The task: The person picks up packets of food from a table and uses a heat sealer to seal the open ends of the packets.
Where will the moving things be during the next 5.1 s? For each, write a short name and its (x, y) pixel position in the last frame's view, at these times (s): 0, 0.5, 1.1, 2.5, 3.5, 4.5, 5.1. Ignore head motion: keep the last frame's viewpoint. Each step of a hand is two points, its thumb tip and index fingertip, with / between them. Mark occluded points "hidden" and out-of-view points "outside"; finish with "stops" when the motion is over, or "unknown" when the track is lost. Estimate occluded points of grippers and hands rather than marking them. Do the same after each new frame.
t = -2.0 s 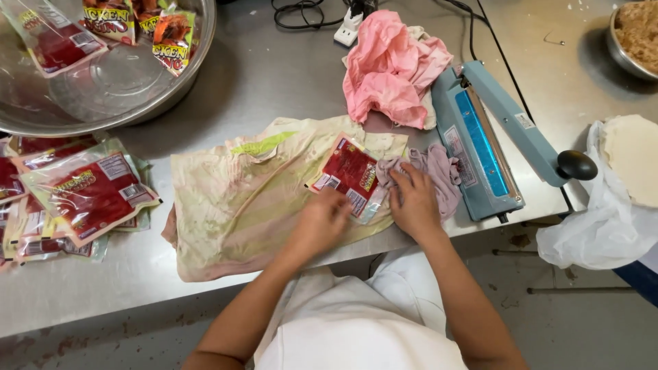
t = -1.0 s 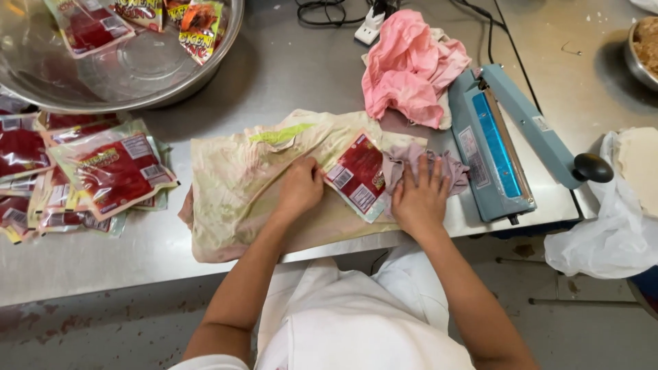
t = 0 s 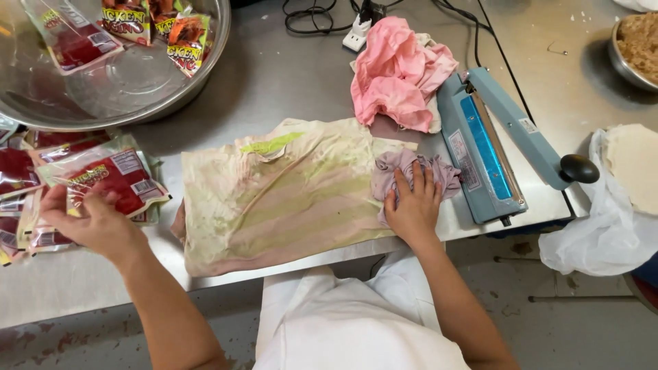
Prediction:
red chicken food packet: (164, 15) (164, 15) (164, 15) outside (310, 152) (361, 201) (353, 200)
left hand: (92, 199)/(69, 191) (237, 197)/(225, 184) (239, 195)/(228, 185) (175, 30)/(165, 19) (290, 116)/(298, 115) (337, 212)/(341, 198) (314, 184)/(317, 185)
right hand: (392, 193)/(397, 170) (390, 194)/(397, 173) (391, 194)/(396, 173) (392, 191)/(394, 172) (392, 183)/(382, 171) (389, 201)/(389, 204) (398, 199)/(400, 200)

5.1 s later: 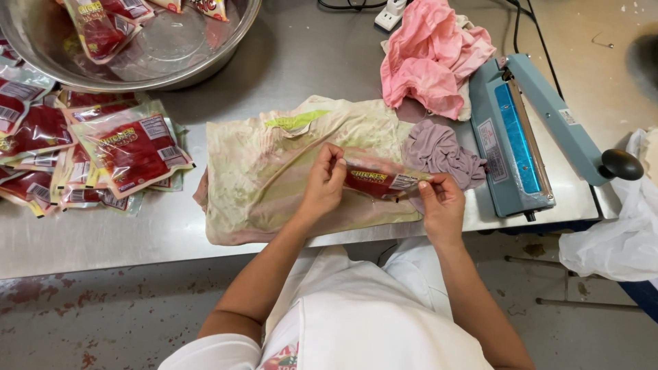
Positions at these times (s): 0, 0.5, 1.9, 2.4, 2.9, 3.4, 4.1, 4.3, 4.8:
red chicken food packet: (378, 177) (379, 176) (379, 177) (377, 176) (374, 176) (372, 176) (365, 176) (363, 176) (380, 176)
mauve wiping cloth: (442, 154) (442, 154) (508, 168) (359, 168) (378, 195) (437, 188) (372, 202) (390, 201) (439, 126)
left hand: (339, 159)/(343, 160) (349, 158)/(361, 162) (345, 156)/(344, 154) (354, 160)/(346, 157) (348, 163)/(348, 165) (341, 159)/(344, 160) (335, 165)/(337, 166) (343, 164)/(341, 166) (341, 164)/(340, 167)
right hand: (423, 180)/(425, 181) (417, 175)/(415, 179) (551, 155)/(543, 133) (340, 179)/(340, 109) (373, 180)/(370, 171) (459, 191)/(455, 169) (359, 181)/(347, 158) (399, 180)/(385, 160) (476, 116)/(510, 52)

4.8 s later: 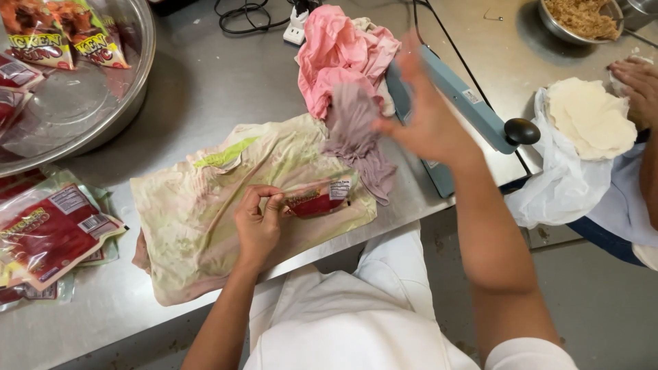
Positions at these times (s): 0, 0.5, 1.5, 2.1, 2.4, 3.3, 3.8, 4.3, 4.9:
red chicken food packet: (316, 197) (314, 202) (443, 162) (423, 125) (417, 126) (413, 131) stops
blue heat sealer arm with black knob: (466, 99) (466, 99) (466, 99) (466, 99) (447, 106) (443, 112) (450, 112) (444, 113) (444, 111)
left hand: (278, 193)/(279, 196) (281, 196)/(279, 197) (424, 171)/(418, 159) (412, 144)/(398, 124) (409, 142)/(396, 124) (405, 139)/(395, 130) (406, 140)/(399, 130) (402, 138)/(395, 129) (401, 137)/(397, 129)
right hand: (385, 122)/(399, 58) (328, 191)/(327, 164) (481, 146)/(491, 155) (529, 84)/(523, 67) (483, 142)/(477, 124) (481, 157)/(478, 145) (492, 143)/(488, 131) (483, 156)/(478, 151) (485, 156)/(476, 154)

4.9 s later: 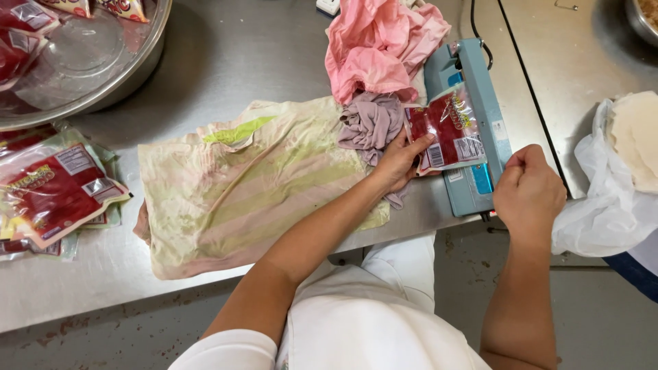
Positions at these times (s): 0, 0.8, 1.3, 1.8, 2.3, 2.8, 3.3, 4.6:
red chicken food packet: (447, 132) (239, 120) (351, 169) (338, 180) (351, 169) (338, 174) (327, 171) (339, 152)
mauve wiping cloth: (371, 126) (369, 145) (415, 128) (363, 143) (423, 168) (391, 157) (369, 157) (366, 182)
blue heat sealer arm with black knob: (488, 116) (505, 120) stops
left hand: (432, 137)/(429, 125) (234, 139)/(215, 99) (312, 160)/(299, 149) (301, 160)/(301, 163) (318, 151)/(313, 155) (290, 171)/(288, 173) stops
right hand: (525, 174)/(515, 171) (369, 142)/(366, 104) (388, 142)/(430, 104) (359, 148)/(361, 139) (438, 147)/(452, 141) (384, 152)/(382, 133) (335, 155)/(338, 133) (312, 205)/(304, 183)

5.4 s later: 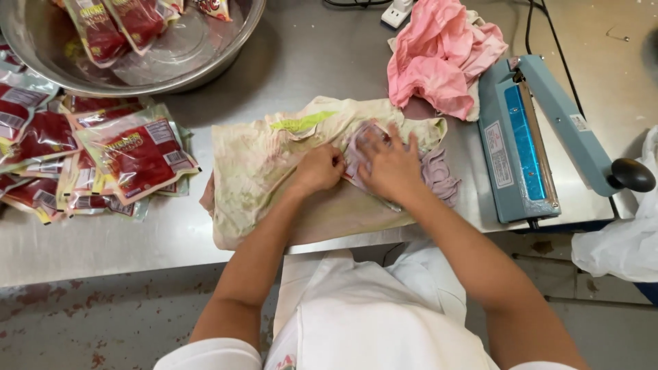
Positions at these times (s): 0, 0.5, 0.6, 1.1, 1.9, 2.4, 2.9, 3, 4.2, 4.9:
red chicken food packet: (376, 159) (385, 163) (383, 166) (381, 153) (379, 155) (382, 157) (382, 156) (380, 152) (383, 158) (395, 146)
mauve wiping cloth: (411, 166) (426, 190) (438, 179) (458, 193) (464, 186) (465, 191) (460, 201) (458, 198) (456, 178) (476, 182)
left hand: (344, 161)/(342, 164) (345, 162)/(344, 167) (345, 160)/(345, 165) (346, 140)/(344, 136) (390, 192)/(387, 189) (393, 192)/(390, 194) (388, 179)/(385, 185) (389, 180)/(385, 186) (381, 205)/(380, 206) (368, 154)/(366, 157)
right hand: (363, 163)/(361, 143) (393, 211)/(395, 190) (409, 183)/(417, 162) (422, 215)/(425, 194) (440, 189)/(453, 168) (439, 188)/(442, 173) (409, 201)/(404, 183) (403, 206)/(398, 186) (433, 184)/(428, 167) (446, 173)/(437, 145)

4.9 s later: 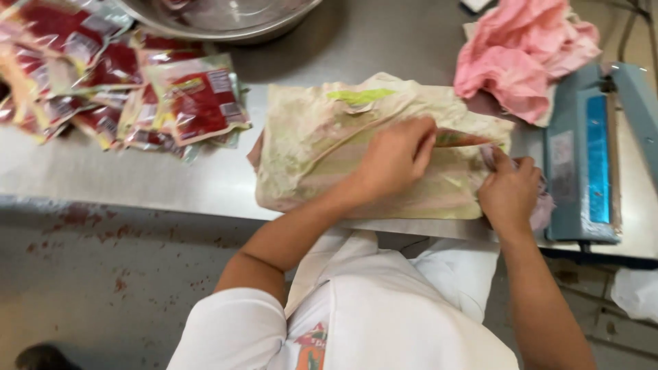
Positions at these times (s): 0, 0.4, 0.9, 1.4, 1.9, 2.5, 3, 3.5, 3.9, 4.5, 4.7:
red chicken food packet: (452, 139) (241, 111) (185, 84) stops
red chicken food packet: hidden hidden outside outside outside (426, 192) (445, 184) (437, 190) (438, 188) (434, 187) hidden
mauve wiping cloth: (526, 193) (522, 192) (523, 189) (521, 196) (530, 157) (516, 183) (516, 183) (516, 183) (510, 166) (489, 219) (396, 198)
left hand: (430, 140)/(427, 143) (207, 62)/(207, 59) outside outside outside (441, 164)/(444, 160) (424, 176)/(422, 173) (404, 162)/(407, 164) (400, 167)/(401, 163) (409, 162)/(407, 167) (409, 172)/(406, 164)
right hand: (498, 178)/(494, 147) (498, 177)/(494, 151) (497, 175)/(495, 146) (496, 175)/(493, 147) (501, 154)/(522, 139) (451, 194)/(451, 192) (481, 188)/(481, 186) (483, 195)/(486, 195) (503, 184)/(511, 156) (512, 212)/(528, 159) (392, 217)/(391, 136)

